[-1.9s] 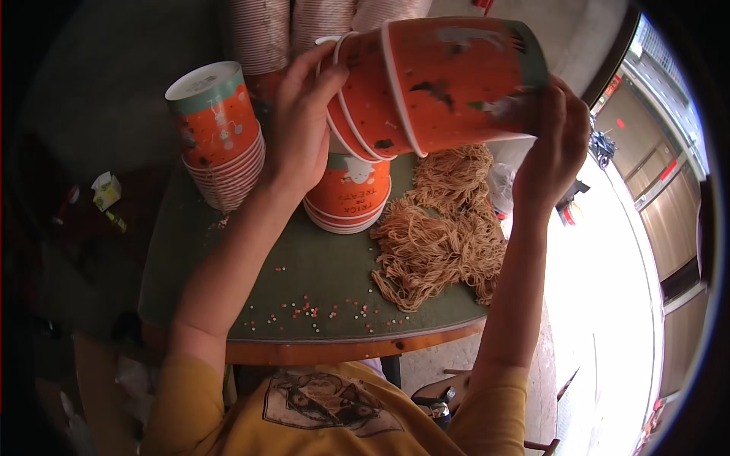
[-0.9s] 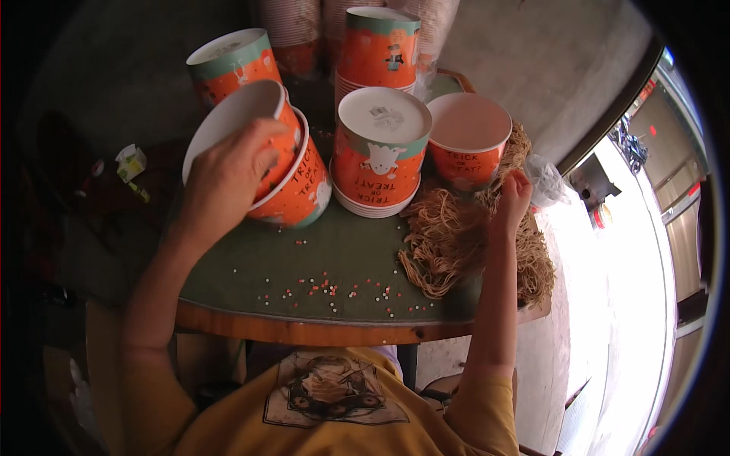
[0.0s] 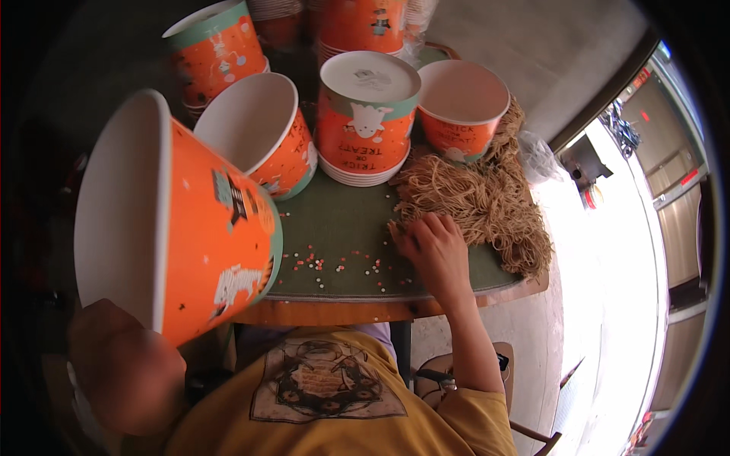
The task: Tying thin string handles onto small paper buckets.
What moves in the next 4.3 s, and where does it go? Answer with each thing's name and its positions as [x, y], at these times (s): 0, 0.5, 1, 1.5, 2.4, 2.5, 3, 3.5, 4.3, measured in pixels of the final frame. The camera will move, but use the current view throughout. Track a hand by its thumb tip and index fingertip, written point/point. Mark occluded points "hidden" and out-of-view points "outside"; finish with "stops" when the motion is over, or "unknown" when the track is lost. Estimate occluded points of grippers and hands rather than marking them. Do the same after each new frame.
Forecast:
orange Halloween paper bucket: [173, 222] [188, 254] [265, 265] [328, 208] [329, 202] [331, 203] [330, 196] [330, 203] [368, 207]
thin tan string: hidden hidden hidden hidden [482, 236] [472, 242] [438, 245] [403, 248] [406, 253]
left hand: [162, 341]/[160, 347] [235, 325]/[255, 291] [275, 356]/[319, 328] [350, 288]/[401, 258] [393, 306]/[425, 270] [385, 306]/[415, 275] [398, 273]/[374, 260] [380, 265]/[368, 249] [367, 257]/[379, 228]
right hand: [410, 237]/[416, 236] [311, 212]/[322, 172] [345, 206]/[344, 192] [444, 203]/[448, 201] [434, 296]/[444, 282] [436, 292]/[447, 282] [391, 284]/[404, 222] [422, 256]/[426, 250] [407, 264]/[418, 253]

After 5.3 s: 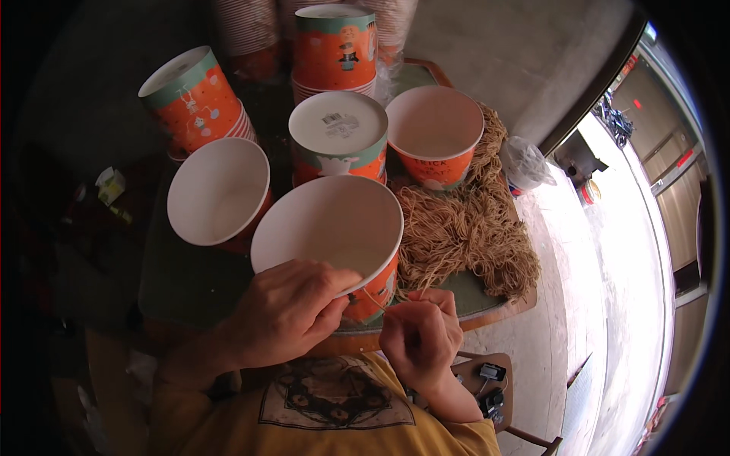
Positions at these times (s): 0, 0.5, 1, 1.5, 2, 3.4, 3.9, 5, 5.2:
thin tan string: [376, 302] [378, 298] [378, 306] [375, 316] [373, 316] [354, 296] [371, 294] [391, 266] [390, 276]
left hand: [336, 299]/[354, 279] [345, 302]/[367, 282] [352, 310]/[383, 282] [356, 316]/[366, 300] [352, 315]/[354, 306] [345, 304]/[358, 264] [362, 290]/[367, 281] [386, 293]/[394, 262] [388, 287]/[393, 269]
right hand: [389, 317]/[394, 313] [389, 312]/[394, 309] [385, 313]/[392, 310] [385, 319]/[391, 317] [379, 317]/[386, 313] [364, 290]/[377, 289] [374, 297]/[384, 295] [391, 278]/[391, 282] [399, 282]/[401, 273]

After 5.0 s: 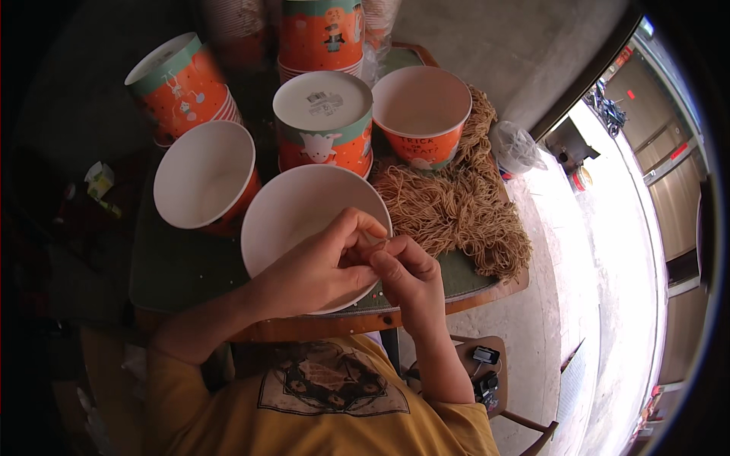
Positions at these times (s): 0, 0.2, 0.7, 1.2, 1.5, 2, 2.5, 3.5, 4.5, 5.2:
thin tan string: [379, 244] [377, 254] [379, 264] [382, 242] [387, 231] [393, 234] [394, 234] [406, 250] [398, 261] [387, 263]
left hand: [374, 272]/[382, 240] [376, 266]/[381, 248] [388, 264]/[395, 255] [388, 266]/[391, 270] [391, 260]/[394, 265] [382, 251]/[390, 253] [381, 253]/[386, 245] [391, 254]/[392, 253] [380, 250]/[384, 245] [382, 248]/[386, 240]
right hand: [379, 256]/[378, 260] [387, 259]/[388, 251] [367, 223]/[360, 218] [384, 167]/[379, 169] [403, 258]/[407, 244] [379, 276]/[387, 268] [401, 282]/[391, 264] [393, 269]/[404, 263] [417, 268]/[392, 265] [391, 272]/[398, 269]

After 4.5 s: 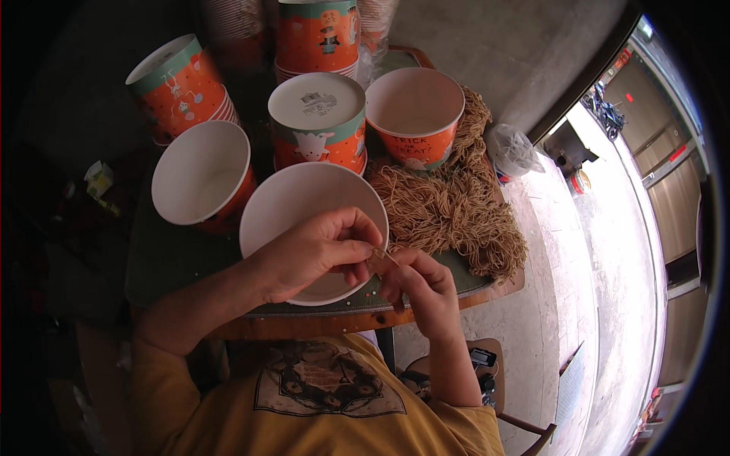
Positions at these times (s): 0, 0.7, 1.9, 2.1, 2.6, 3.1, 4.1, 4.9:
thin tan string: [388, 258] [377, 261] [375, 267] [375, 268] [374, 265] [377, 268] [378, 265] [379, 262]
left hand: [370, 247]/[374, 242] [372, 245]/[376, 238] [370, 274]/[367, 266] [370, 272]/[365, 264] [370, 278]/[374, 262] [367, 272]/[367, 261] [370, 272]/[370, 255] [374, 273]/[382, 247]
right hand: [407, 265]/[383, 262] [381, 270]/[389, 266] [383, 270]/[386, 264] [387, 269]/[388, 257] [384, 268]/[387, 265] [380, 272]/[388, 268] [382, 272]/[390, 268] [387, 272]/[389, 265]

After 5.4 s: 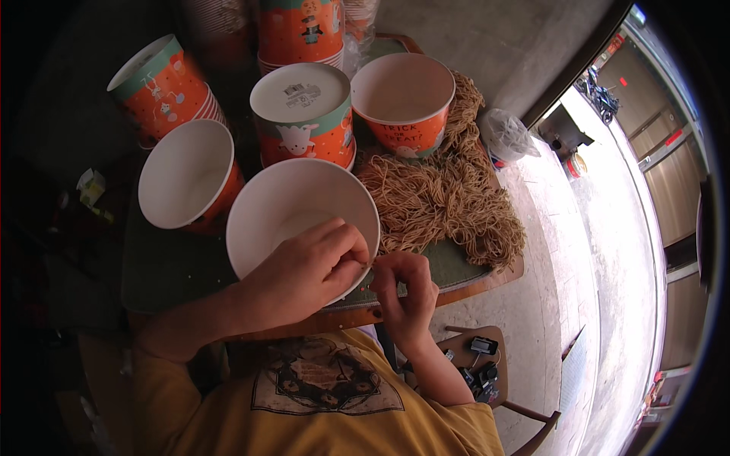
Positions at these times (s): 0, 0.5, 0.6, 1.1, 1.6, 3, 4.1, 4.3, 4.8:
orange Halloween paper bucket: [303, 230] [301, 226] [302, 228] [323, 206] [312, 214] [299, 210] [292, 219] stops
thin tan string: [368, 267] [367, 267] [367, 268] [338, 290] [319, 299] hidden [316, 213] [329, 208] [351, 212]
left hand: [354, 267]/[356, 256] [349, 267]/[346, 260] [351, 269]/[347, 260] [293, 278]/[305, 259] [313, 311]/[320, 315] [313, 280]/[302, 263] [341, 327]/[350, 321] [325, 324]/[327, 324] [333, 327]/[321, 317]
right hand: [377, 271]/[383, 261] [372, 272]/[379, 266] [370, 273]/[377, 269] [341, 314]/[333, 314] [312, 346]/[304, 343] [462, 314]/[428, 333] [409, 245]/[392, 266] [413, 240]/[390, 250] [344, 330]/[345, 314]

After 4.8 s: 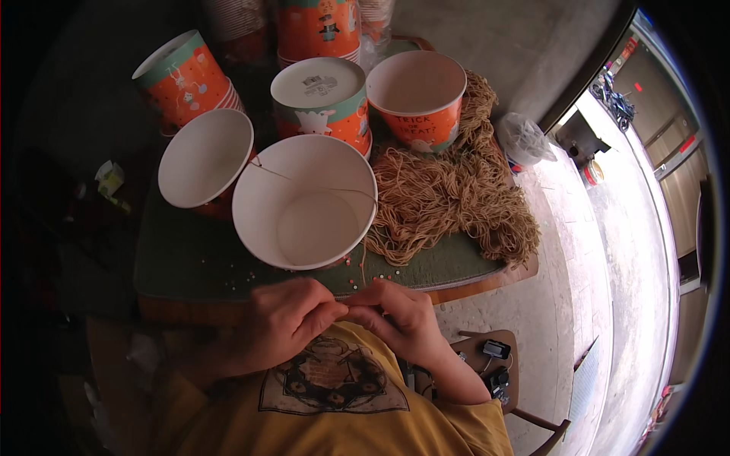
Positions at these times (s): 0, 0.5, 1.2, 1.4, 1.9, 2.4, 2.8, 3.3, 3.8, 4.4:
orange Halloween paper bucket: [305, 203] [298, 207] [301, 208] [302, 205] [298, 203] [301, 205] [300, 211] [328, 203] stops
thin tan string: [360, 196] [341, 184] [343, 195] [339, 188] [345, 189] [350, 195] [353, 208] [386, 201] [376, 195] [369, 189]
left hand: [338, 310]/[327, 299] [295, 252]/[304, 230] [318, 253]/[318, 241] [315, 247]/[315, 235] [331, 252]/[331, 234] [337, 255]/[344, 241] [343, 254]/[342, 250] [365, 233]/[372, 219] [382, 236]/[384, 233] [397, 236]/[394, 237]
right hand: [350, 315]/[352, 298] [367, 274]/[367, 264] [346, 278]/[346, 270] [342, 287]/[342, 277] [354, 260]/[356, 256] [354, 258]/[356, 251] [363, 264]/[365, 256] [382, 242]/[386, 235] [404, 230]/[402, 227] [415, 204]/[417, 194]

